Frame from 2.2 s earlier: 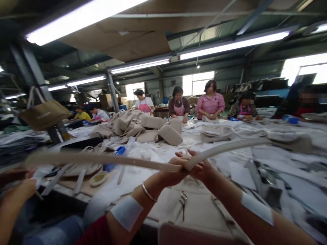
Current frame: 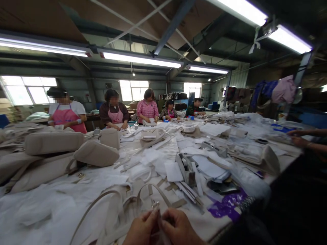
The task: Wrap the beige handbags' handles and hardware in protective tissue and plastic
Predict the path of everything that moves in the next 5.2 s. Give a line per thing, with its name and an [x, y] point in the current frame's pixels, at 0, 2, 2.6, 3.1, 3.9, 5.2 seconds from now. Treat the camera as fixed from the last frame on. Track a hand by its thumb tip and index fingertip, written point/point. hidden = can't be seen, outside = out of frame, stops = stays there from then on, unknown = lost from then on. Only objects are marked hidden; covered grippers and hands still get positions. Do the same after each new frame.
beige handbag with straps and gold hardware: [128, 225] hidden outside outside outside outside
white protective tissue sheet: hidden [155, 205] [150, 217] [155, 215] [155, 223] [158, 221]
right hand: [160, 221]/[161, 226] [162, 239]/[155, 238] [148, 221]/[144, 220] [147, 230]/[144, 228] [157, 232]/[159, 234] [175, 180]/[173, 181]

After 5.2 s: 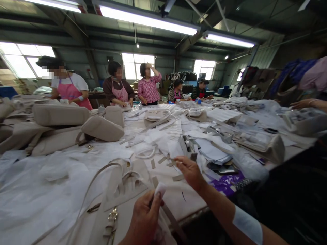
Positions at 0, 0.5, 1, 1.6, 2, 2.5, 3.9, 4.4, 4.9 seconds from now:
beige handbag with straps and gold hardware: [128, 214] [127, 219] [126, 224] [128, 232] [129, 206] [128, 204] [122, 228] [122, 229] [121, 232]
white protective tissue sheet: [160, 192] [160, 192] [160, 193] [165, 196] [163, 194] [156, 196] [160, 210] [161, 205] [157, 203]
right hand: [178, 160]/[176, 160] [193, 144]/[192, 146] [190, 163]/[192, 170] [164, 194]/[171, 205] [166, 200]/[167, 208] [158, 194]/[164, 195] [155, 187]/[161, 196] [159, 217]/[159, 218] [155, 210]/[157, 215]

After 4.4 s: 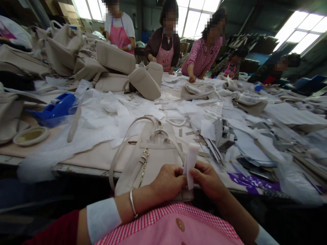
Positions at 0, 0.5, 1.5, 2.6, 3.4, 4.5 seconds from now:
left hand: [189, 178]/[190, 184] [186, 174]/[184, 183] [185, 171]/[182, 181] [185, 172]/[182, 180] [188, 177]/[187, 179] [187, 174]/[188, 179]
right hand: [189, 170]/[185, 171] [185, 164]/[183, 168] [209, 144]/[206, 147] unknown

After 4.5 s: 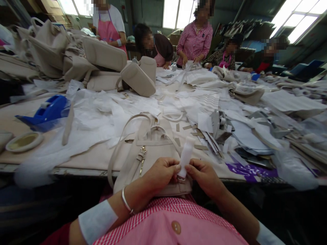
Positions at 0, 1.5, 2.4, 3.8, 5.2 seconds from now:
beige handbag with straps and gold hardware: [156, 160] [159, 173] [133, 177] [131, 159] [134, 181]
white protective tissue sheet: [185, 158] [168, 152] stops
white protective tissue sheet: hidden hidden hidden [122, 130] [116, 158]
left hand: [184, 167]/[184, 172] [157, 165]/[151, 167] [122, 160]/[127, 167] [113, 149]/[122, 149] [112, 154]/[118, 146]
right hand: [184, 166]/[186, 171] [179, 164]/[184, 173] [110, 148]/[117, 150] [124, 126]/[126, 120] [114, 146]/[122, 151]

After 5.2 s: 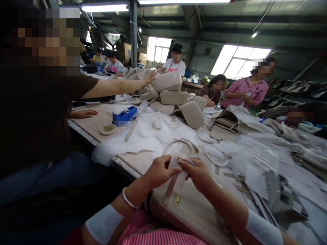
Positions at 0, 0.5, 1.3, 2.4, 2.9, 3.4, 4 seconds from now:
beige handbag with straps and gold hardware: [192, 203] [196, 207] [197, 208] [202, 199] [203, 195] [200, 197] [200, 206]
white protective tissue sheet: [177, 171] [182, 176] [187, 171] [191, 174] [192, 174] [193, 175] [196, 179]
left hand: [180, 167]/[179, 163] [184, 168]/[186, 173] [188, 174]/[188, 179] [192, 177]/[187, 179] [194, 178]/[189, 178] [195, 178]/[193, 179] [193, 184]/[191, 187]
right hand: [180, 161]/[181, 168] [184, 164]/[187, 173] [191, 175]/[186, 175] [256, 166]/[254, 162] [305, 199]/[303, 200] [277, 199]/[275, 205] [194, 177]/[198, 187]

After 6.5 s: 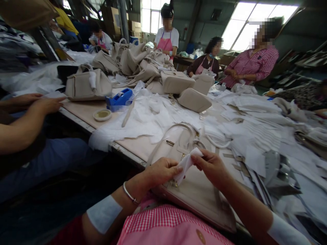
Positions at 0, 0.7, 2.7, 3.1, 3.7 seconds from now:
beige handbag with straps and gold hardware: [194, 187] [191, 190] [195, 183] [189, 183] [187, 189]
left hand: [183, 168]/[183, 176] [180, 171]/[181, 178] [179, 170]/[175, 175] [180, 173]/[177, 175] [177, 174]/[178, 175]
right hand: [191, 155]/[194, 163] [181, 169]/[184, 171] unknown

